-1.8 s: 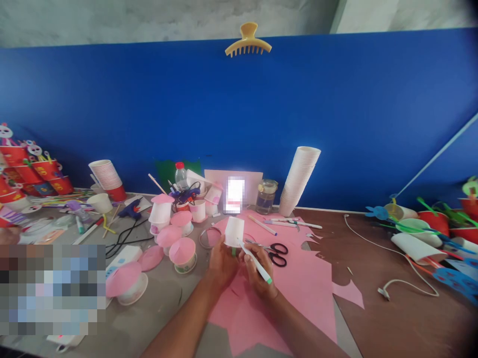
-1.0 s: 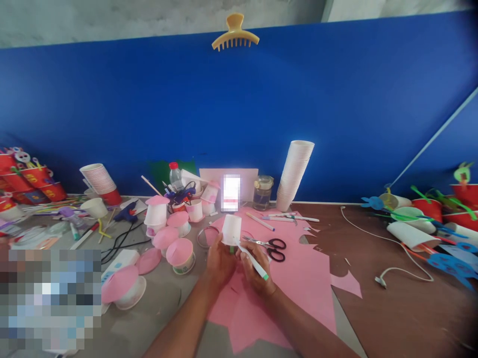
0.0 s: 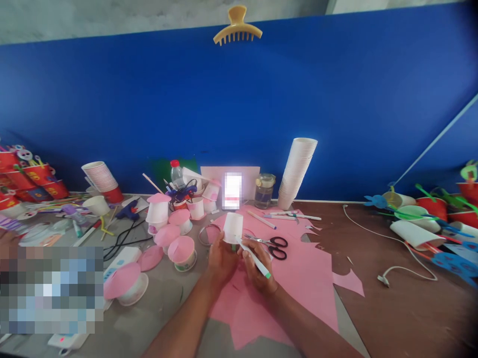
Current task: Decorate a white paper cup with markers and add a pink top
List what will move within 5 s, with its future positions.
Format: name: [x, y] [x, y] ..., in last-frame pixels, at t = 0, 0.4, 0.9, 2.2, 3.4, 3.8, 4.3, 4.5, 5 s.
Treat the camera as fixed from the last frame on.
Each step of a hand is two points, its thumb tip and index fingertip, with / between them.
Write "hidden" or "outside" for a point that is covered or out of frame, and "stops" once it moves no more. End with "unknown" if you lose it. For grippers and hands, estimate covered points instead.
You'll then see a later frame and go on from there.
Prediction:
right hand: [245, 252]/[242, 244] [246, 251]/[243, 244] [249, 248]/[245, 243] [250, 246]/[248, 240] [249, 247]/[246, 242] [251, 244]/[247, 241] [250, 248]/[246, 242] stops

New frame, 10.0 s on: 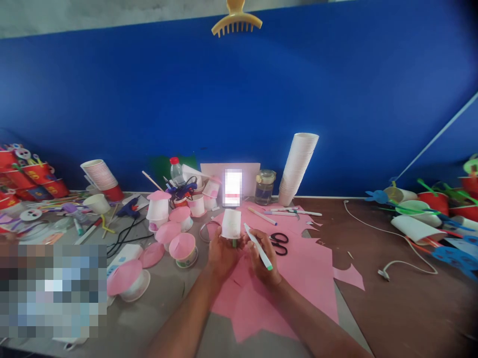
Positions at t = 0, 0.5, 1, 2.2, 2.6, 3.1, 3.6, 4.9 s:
white paper cup: [232, 224] [226, 221] [222, 219] [229, 221] [225, 220] [219, 220] [221, 221] [225, 220]
white marker with green end: [259, 249] [256, 246] [247, 248] [257, 240] [261, 243] [259, 248] [259, 245] [249, 257]
green marker cap: [235, 243] [232, 240] [231, 239] [247, 236] [238, 236] [233, 235] [233, 235] [229, 256]
left hand: [225, 226]/[235, 227] [217, 223]/[230, 226] [213, 225]/[229, 224] [218, 222]/[238, 224] [215, 222]/[233, 226] [211, 223]/[225, 227] [213, 222]/[227, 227] [213, 223]/[235, 229]
right hand: [250, 241]/[249, 233] [248, 240]/[246, 229] [236, 247]/[239, 231] [248, 239]/[251, 226] [252, 239]/[251, 227] [254, 240]/[248, 243] [255, 238]/[250, 243] [239, 250]/[239, 259]

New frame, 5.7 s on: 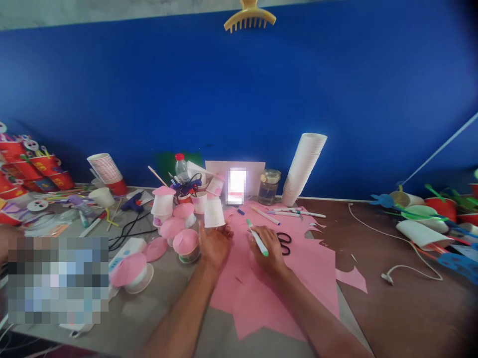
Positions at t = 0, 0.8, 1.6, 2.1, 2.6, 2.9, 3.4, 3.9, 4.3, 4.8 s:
white paper cup: [214, 213] [214, 213] [228, 220] [225, 214] [218, 213] [220, 213] [258, 233] [247, 232] stops
white marker with green end: [258, 241] [226, 256] stops
green marker cap: [249, 224] hidden hidden hidden hidden hidden [226, 233] stops
white marker with blue end: [268, 216] [268, 216] [259, 204] [246, 272] [242, 274] [244, 275] [274, 236] [277, 233] [279, 232] [254, 245]
pale yellow marker cap: [255, 208] [255, 208] [253, 198] [234, 244] [232, 250] [231, 249] [275, 219] [279, 219] [282, 218] [243, 231]
left hand: [204, 219]/[218, 220] [204, 218]/[218, 218] [216, 220]/[231, 222] [212, 217]/[232, 222] [209, 216]/[227, 220] [207, 217]/[224, 222] [258, 247]/[257, 231] [252, 248]/[245, 226] [245, 250]/[241, 233] [239, 233]/[237, 227]
right hand: [251, 237]/[247, 231] [269, 220]/[264, 215] [259, 205]/[257, 203] [231, 245]/[235, 252] [231, 251]/[229, 262] [233, 254]/[232, 265] [273, 226]/[267, 234] [273, 224]/[267, 225] [281, 221]/[271, 225] [246, 245]/[244, 244]

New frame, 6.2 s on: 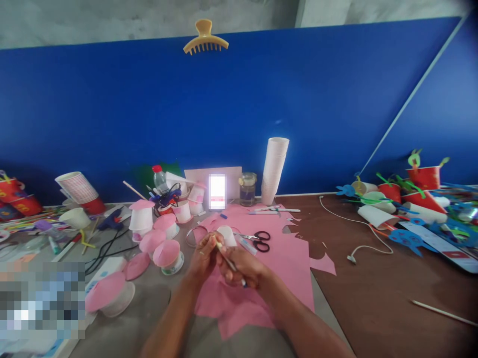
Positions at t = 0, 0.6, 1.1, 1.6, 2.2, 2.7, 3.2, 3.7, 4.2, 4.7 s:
white paper cup: [226, 237] [226, 237] [225, 239] [226, 237] [223, 234] [232, 240] [228, 235] [228, 235] [228, 235] [212, 226]
white marker with blue end: [232, 266] [242, 239] [234, 240] [239, 232] [252, 222] [268, 227] [253, 246] [251, 246] [252, 251] [276, 237]
pale yellow marker cap: [218, 243] [196, 234] [213, 237] hidden hidden hidden hidden hidden hidden hidden
left hand: [211, 234]/[216, 239] [196, 227]/[199, 230] [211, 240]/[217, 236] [231, 256]/[225, 226] [224, 242]/[225, 240] [235, 250]/[237, 239] [233, 244]/[234, 233] [232, 243]/[232, 236] [233, 244]/[233, 236] [215, 232]/[215, 231]
right hand: [219, 246]/[220, 264] [240, 236]/[236, 232] [230, 245]/[231, 228] [231, 238]/[234, 226] [248, 225]/[243, 219] [257, 225]/[262, 218] [247, 240]/[242, 231] [242, 240]/[243, 235] [241, 243]/[240, 241] [269, 226]/[263, 225]

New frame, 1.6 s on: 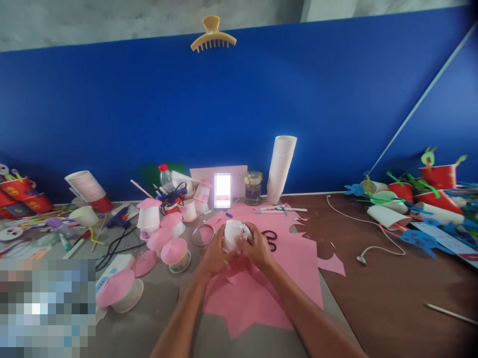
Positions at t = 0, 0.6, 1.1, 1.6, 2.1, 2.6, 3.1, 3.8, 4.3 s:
white paper cup: [233, 236] [230, 233] [239, 239] [235, 234] [235, 233] [235, 233] [219, 224] [235, 233] [235, 233]
white marker with blue end: [246, 231] [260, 221] [277, 227] [261, 245] [259, 245] [260, 250] [285, 237] [266, 247] [266, 249]
left hand: [238, 254]/[232, 224] [232, 241]/[232, 239] [243, 249]/[244, 238] [241, 242]/[241, 232] [240, 242]/[240, 235] [240, 243]/[240, 235] [223, 230]/[221, 229] [239, 240]/[237, 235] [240, 241]/[238, 235]
right hand: [238, 237]/[240, 225] [256, 224]/[250, 218] [266, 224]/[271, 217] [255, 239]/[249, 230] [250, 239]/[250, 234] [249, 242]/[248, 240] [277, 225]/[272, 224] [258, 239]/[252, 233] [255, 237]/[251, 240]

